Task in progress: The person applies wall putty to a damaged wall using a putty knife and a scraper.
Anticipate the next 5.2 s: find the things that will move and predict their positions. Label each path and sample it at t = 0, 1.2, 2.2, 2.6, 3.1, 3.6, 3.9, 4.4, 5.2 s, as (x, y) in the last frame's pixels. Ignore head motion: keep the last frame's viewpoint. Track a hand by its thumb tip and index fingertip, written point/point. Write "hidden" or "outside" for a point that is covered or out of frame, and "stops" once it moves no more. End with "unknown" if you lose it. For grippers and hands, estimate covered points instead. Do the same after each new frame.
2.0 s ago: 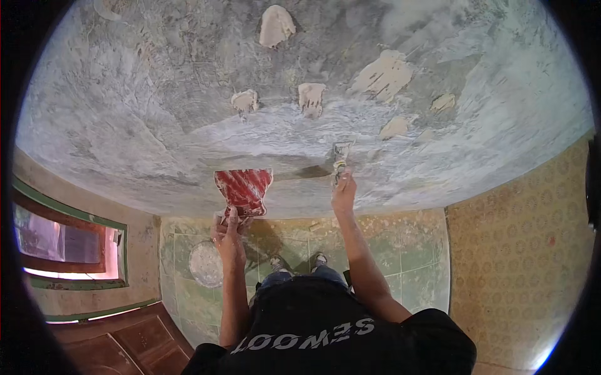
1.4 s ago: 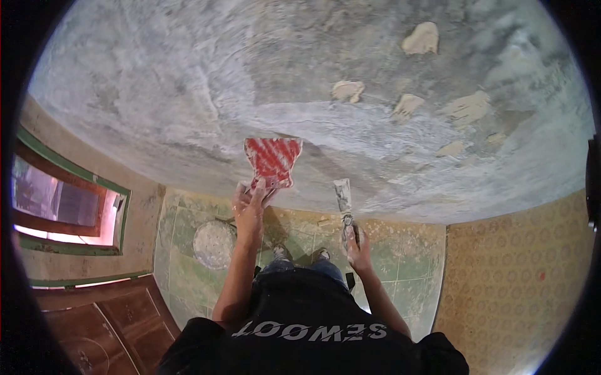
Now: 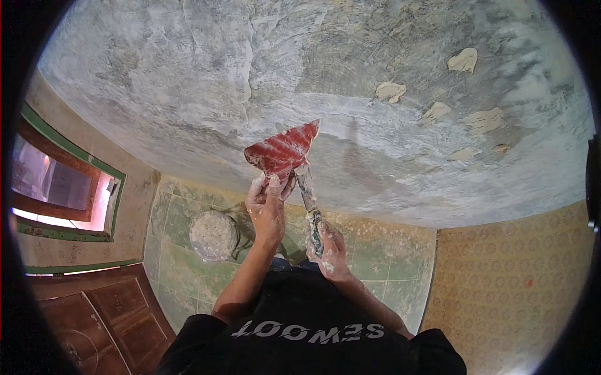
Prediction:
red plastic scraper: (281, 152) (289, 155) (279, 156) (278, 158) (295, 178) (278, 161) (297, 183) (267, 172) (244, 171)
narrow metal putty knife: (312, 208) (325, 192) (354, 179) (320, 219) (341, 196) (317, 214) (362, 187) (382, 158) (308, 204)
left hand: (274, 181)/(274, 169) (276, 182)/(278, 174) (261, 177)/(266, 170) (260, 179)/(268, 168) (272, 190)/(279, 183) (265, 183)/(271, 175) (274, 194)/(278, 189) (258, 182)/(273, 172) (244, 167)/(261, 157)
right hand: (323, 226)/(308, 229) (332, 211)/(322, 213) (346, 198)/(351, 191) (333, 226)/(312, 229) (352, 205)/(328, 212) (333, 223)/(310, 232) (368, 200)/(347, 202) (371, 171)/(372, 169) (322, 212)/(319, 212)

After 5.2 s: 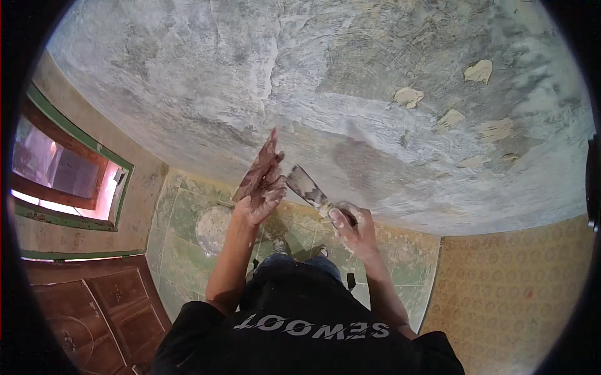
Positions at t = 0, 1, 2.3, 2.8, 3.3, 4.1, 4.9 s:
red plastic scraper: (259, 167) (287, 206) (281, 174) (286, 162) (324, 174) (313, 195) (324, 232)
narrow metal putty knife: (321, 202) (302, 184) (308, 218) (340, 208) (323, 203) (416, 198) (400, 177)
left hand: (259, 163)/(277, 154) (279, 172)/(288, 177) (275, 174)/(287, 170) (260, 173)/(266, 174) (298, 198)/(299, 196) (288, 205)/(287, 208) (313, 254)/(313, 254)
right hand: (334, 211)/(331, 212) (319, 194)/(319, 202) (321, 225)/(325, 223) (349, 220)/(348, 232) (333, 215)/(338, 224) (409, 207)/(407, 204) (401, 193)/(402, 189)

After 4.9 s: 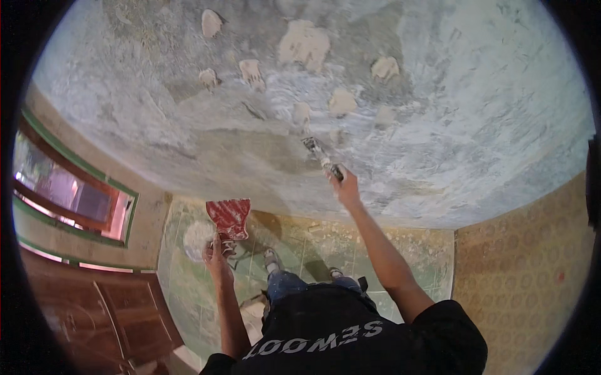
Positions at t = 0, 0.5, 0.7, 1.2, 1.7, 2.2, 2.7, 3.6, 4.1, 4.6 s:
red plastic scraper: (229, 217) (261, 291) (265, 313) (262, 359) (254, 355) outside outside outside outside (243, 366)
narrow metal putty knife: (323, 158) (346, 173) (349, 182) (343, 233) (378, 153) (319, 261) (274, 312) (247, 331) (244, 331) (230, 344)
left hand: (218, 237)/(222, 238) (255, 313)/(259, 310) (263, 336)/(266, 333) (267, 374)/(270, 371) outside/(262, 373) outside outside outside outside outside
right hand: (325, 175)/(331, 171) (350, 183)/(352, 179) (351, 193)/(354, 201) (348, 233)/(351, 236) (370, 173)/(376, 160) (320, 260)/(325, 264) (282, 315)/(282, 305) (254, 329)/(253, 324) (252, 331)/(249, 319) (252, 364)/(255, 360)

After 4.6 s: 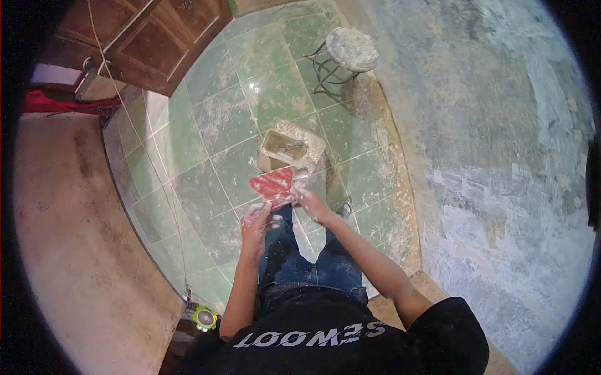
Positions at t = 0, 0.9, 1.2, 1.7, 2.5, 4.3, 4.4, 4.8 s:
red plastic scraper: (274, 186) (481, 243) (512, 217) (556, 145) (558, 125) (214, 225) (203, 233) (207, 220)
narrow metal putty knife: (292, 147) hidden hidden hidden hidden (302, 143) (288, 153) (304, 151)
left hand: (269, 205)/(270, 206) (440, 199)/(432, 195) (432, 144)/(426, 145) (470, 70)/(463, 74) (487, 84)/(479, 86) (212, 243)/(216, 246) (205, 245)/(210, 247) (210, 234)/(216, 236)
right hand: (292, 195)/(290, 191) (477, 251)/(474, 247) (507, 226)/(506, 225) (556, 163)/(558, 156) (551, 131)/(562, 125) (299, 150)/(299, 144) (297, 154)/(296, 149) (308, 159)/(308, 152)

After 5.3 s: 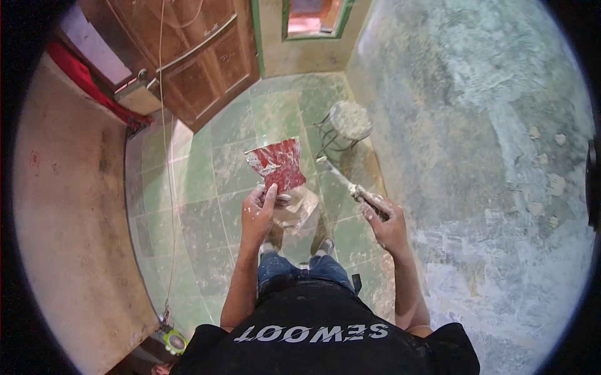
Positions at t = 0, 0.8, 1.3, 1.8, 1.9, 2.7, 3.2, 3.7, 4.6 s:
red plastic scraper: (277, 165) (357, 148) (339, 140) (328, 135) (337, 137) (346, 151) (343, 164) (355, 162) (387, 176)
narrow metal putty knife: (353, 188) (361, 182) (366, 203) (379, 206) (374, 202) (390, 184) (384, 196) (412, 206) (442, 212)
left hand: (275, 187)/(280, 190) (335, 181)/(334, 182) (326, 176)/(327, 184) (319, 168)/(323, 170) (326, 170)/(329, 172) (340, 183)/(343, 186) (336, 193)/(337, 196) (343, 192)/(347, 197) (367, 197)/(365, 203)
right hand: (364, 207)/(364, 194) (364, 218)/(369, 200) (370, 232)/(375, 219) (378, 234)/(386, 218) (371, 232)/(380, 217) (379, 223)/(391, 204) (377, 231)/(386, 215) (403, 233)/(412, 221) (428, 240)/(439, 229)

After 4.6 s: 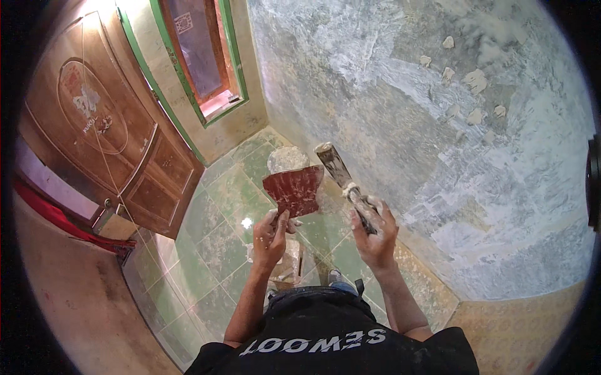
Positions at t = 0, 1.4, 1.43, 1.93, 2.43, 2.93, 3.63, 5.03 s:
red plastic scraper: (294, 190) (272, 192) (276, 195) (286, 207) (302, 213) (282, 199) (281, 220) (321, 194)
narrow metal putty knife: (348, 188) (356, 209) (356, 209) (345, 213) (339, 207) (360, 224) (420, 181) (468, 142)
left hand: (287, 214)/(291, 220) (251, 208)/(254, 214) (254, 210)/(256, 216) (266, 223)/(265, 220) (282, 229)/(281, 226) (265, 224)/(265, 224) (268, 232)/(269, 233) (309, 209)/(311, 216)
right hand: (352, 217)/(356, 203) (369, 232)/(367, 217) (368, 232)/(366, 217) (359, 236)/(355, 220) (352, 233)/(348, 218) (370, 246)/(370, 236) (424, 194)/(420, 192) (465, 144)/(461, 143)

